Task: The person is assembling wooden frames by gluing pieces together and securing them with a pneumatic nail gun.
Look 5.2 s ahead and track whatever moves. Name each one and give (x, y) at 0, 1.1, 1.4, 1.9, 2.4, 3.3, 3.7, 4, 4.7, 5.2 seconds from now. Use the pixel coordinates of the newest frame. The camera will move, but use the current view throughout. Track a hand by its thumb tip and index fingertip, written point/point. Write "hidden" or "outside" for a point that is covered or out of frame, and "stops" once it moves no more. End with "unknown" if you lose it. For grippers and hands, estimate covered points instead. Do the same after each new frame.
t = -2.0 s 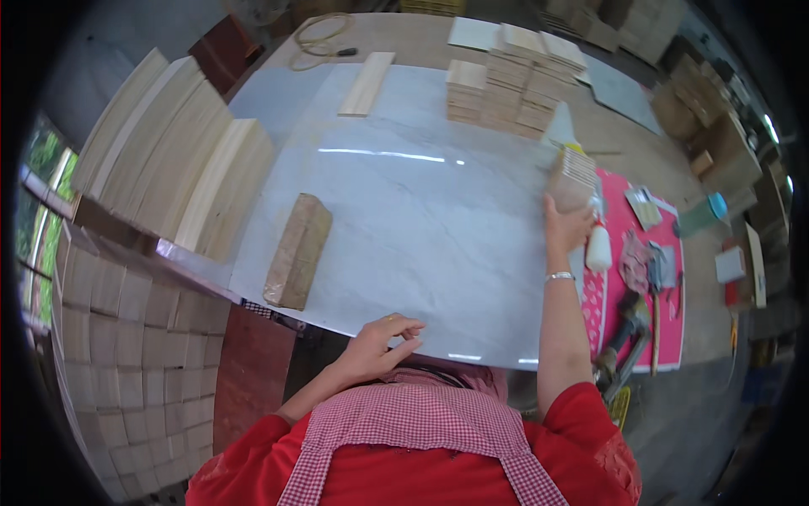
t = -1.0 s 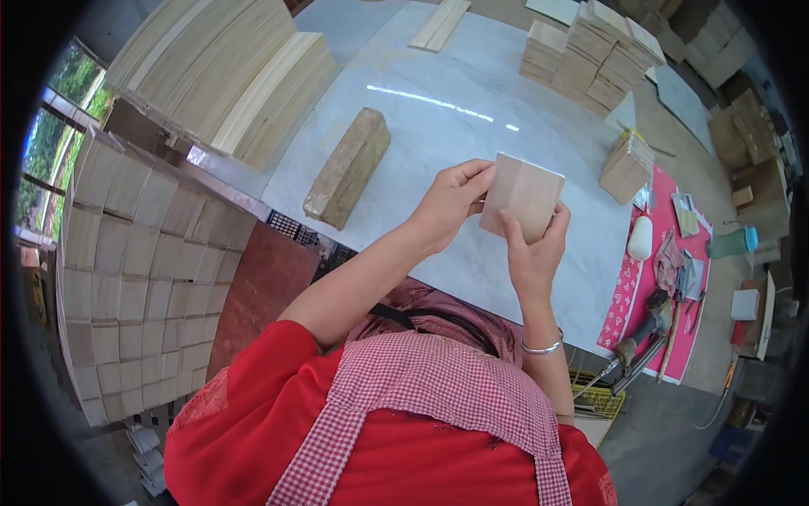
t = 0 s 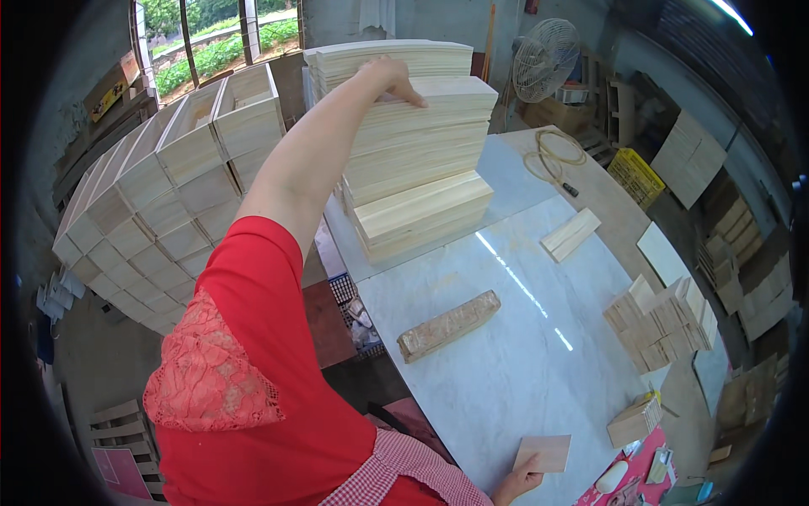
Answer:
small square wooden panel: (544, 454) (531, 473) (524, 468) (507, 448) (531, 444) (514, 452) stops
long pale wooden plank: (423, 86) (465, 365) (469, 367) (465, 365) (469, 371) (474, 384) (478, 395) stops
left hand: (425, 111)/(395, 81) (440, 378)/(462, 369) (451, 429)/(486, 414) (462, 438)/(503, 410) (510, 443)/(515, 428) (480, 454)/(531, 427) (487, 461)/(537, 433) (486, 459)/(536, 432) unknown
right hand: (539, 456)/(528, 455) (522, 473)/(525, 468) (510, 468)/(518, 464) (490, 461)/(521, 446) (510, 451)/(535, 447) (481, 463)/(529, 436) (478, 461)/(524, 430) stops

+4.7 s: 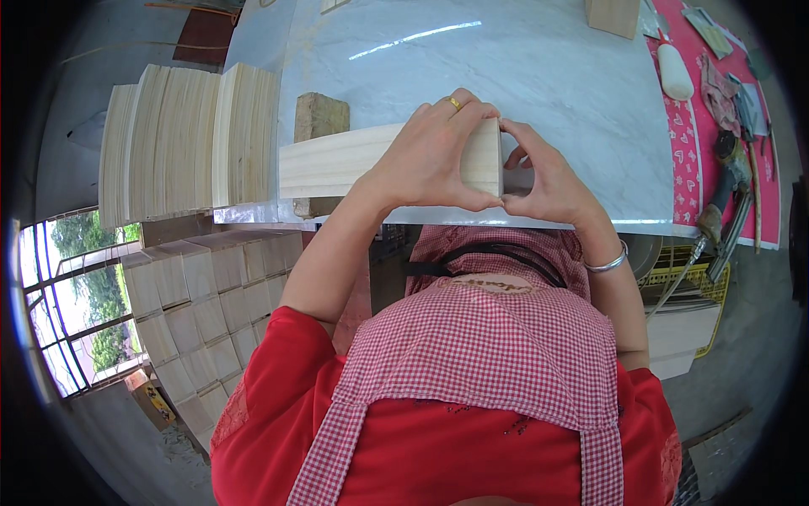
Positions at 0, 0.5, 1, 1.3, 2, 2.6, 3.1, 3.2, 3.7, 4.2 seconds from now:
pneumatic nail gun: (731, 176) (731, 176) (731, 176) (731, 176) (731, 176) (731, 176) (731, 176) (731, 176) (741, 174) (713, 156)
right hand: (502, 203)/(498, 125) (502, 203)/(498, 125) (491, 243)/(509, 173) (489, 250)/(503, 185) (481, 215)/(509, 137) (487, 213)/(510, 142) (533, 246)/(548, 180) (613, 217)/(633, 174) (720, 185)/(740, 191) (699, 204)/(711, 184)

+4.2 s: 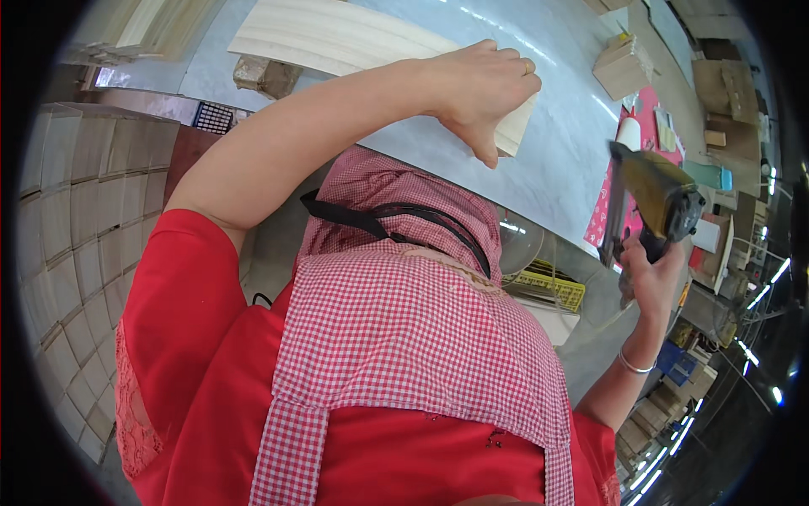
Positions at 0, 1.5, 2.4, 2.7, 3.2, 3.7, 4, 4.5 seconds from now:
long pale wooden plank: (389, 53) (386, 59) (381, 64) (391, 51) outside (503, 88) (497, 96) (497, 96)
pneumatic nail gun: (650, 209) (616, 184) (623, 127) (646, 146) (624, 227) stops
small square wooden panel: (621, 75) (621, 75) (621, 75) (621, 75) (621, 75) (621, 75) (622, 78) (651, 164)
left hand: (483, 149)/(524, 89) (494, 149)/(512, 91) (492, 166)/(499, 95) (494, 143)/(490, 75) outside (404, 88)/(401, 85) (399, 135)/(400, 136) (565, 191)/(608, 153)
right hand: (628, 234)/(639, 225) (601, 231)/(612, 179) (610, 157)/(622, 130) (633, 159)/(638, 154) (606, 244)/(629, 234) (601, 89)/(641, 112) (590, 71)/(624, 97) (610, 173)/(634, 132)

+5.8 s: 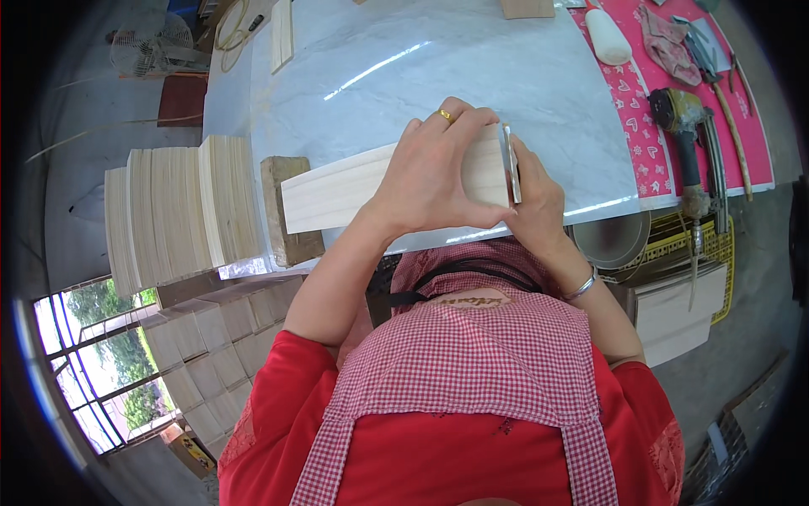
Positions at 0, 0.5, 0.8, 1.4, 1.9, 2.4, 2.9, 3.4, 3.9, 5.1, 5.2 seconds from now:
right hand: (500, 178)/(515, 135) (492, 182)/(514, 136) (492, 183)/(514, 137) (490, 186)/(514, 138) (515, 237)/(529, 188) (512, 213)/(518, 196) (520, 203)/(527, 168) (504, 188)/(490, 150) (509, 193)/(503, 160) (505, 209)/(484, 155) (505, 208)/(483, 155)

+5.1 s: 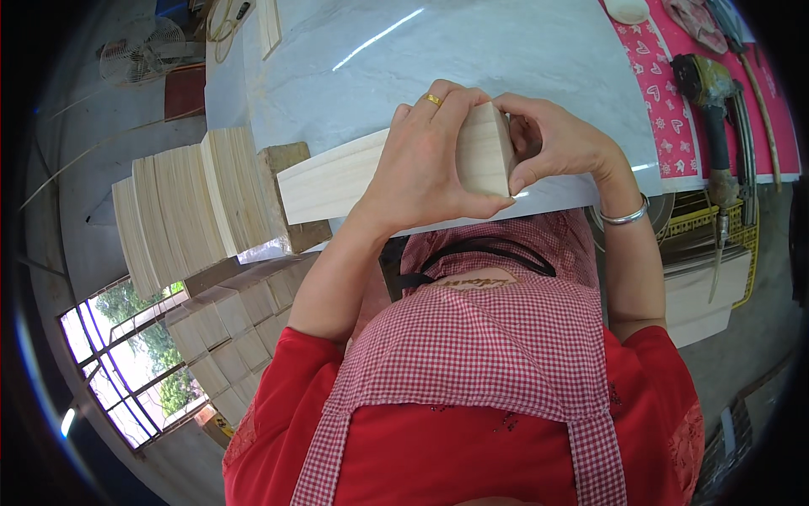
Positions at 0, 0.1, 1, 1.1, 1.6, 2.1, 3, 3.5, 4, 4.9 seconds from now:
long pale wooden plank: (388, 167) (388, 167) (384, 169) (384, 170) (387, 168) (385, 168) (387, 165) (389, 150) (396, 138) (395, 142)
pneumatic nail gun: (714, 113) (714, 113) (714, 113) (714, 113) (714, 113) (714, 113) (709, 108) (729, 75) (682, 167) (663, 149)
left hand: (497, 197)/(484, 103) (497, 197)/(484, 102) (493, 203)/(483, 104) (493, 203)/(483, 104) (494, 199)/(484, 102) (497, 194)/(486, 101) (511, 183)/(493, 93) (526, 176)/(504, 88) (527, 171)/(512, 89) (528, 169)/(503, 98)
right hand: (508, 192)/(485, 128) (507, 192)/(485, 129) (493, 114)/(488, 132) (493, 114)/(488, 131) (513, 188)/(491, 102) (503, 191)/(505, 100) (694, 126)/(715, 107) (722, 118)/(737, 102) (671, 234)/(681, 167) (649, 215)/(654, 141)

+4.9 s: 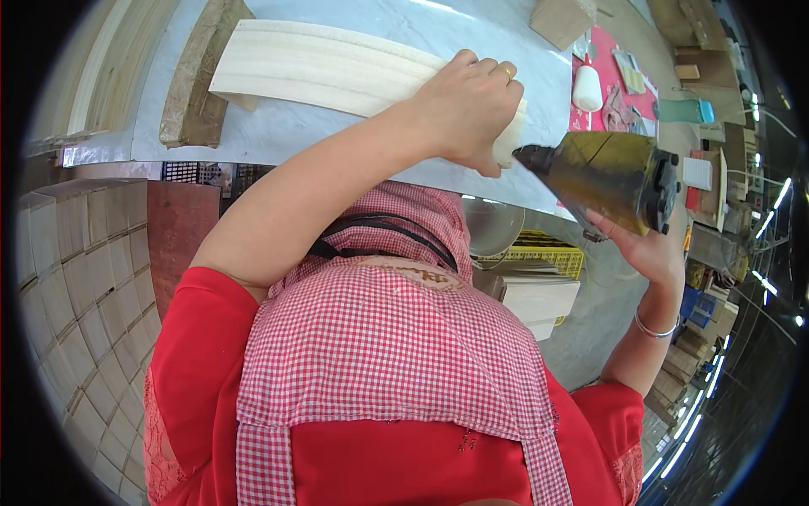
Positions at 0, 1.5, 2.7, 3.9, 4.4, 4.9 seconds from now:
small square wooden panel: (240, 101) hidden (569, 10) outside outside outside
long pale wooden plank: (372, 73) (433, 88) (532, 33) (580, 19) (586, 24) hidden
pneumatic nail gun: (604, 183) (616, 173) (635, 201) stops
small square wooden panel: hidden (563, 24) outside outside stops
wooden-handled hammer: (644, 185) (644, 185) (644, 185) (650, 124) (621, 104) (621, 105)
left hand: (485, 158)/(505, 100) (495, 87)/(493, 63) outside outside outside/(559, 2) outside/(559, 5)
right hand: (593, 214)/(609, 177) (610, 189)/(629, 172) (629, 141)/(638, 134) (626, 210)/(660, 181) (615, 212)/(643, 182) (611, 212)/(638, 181)

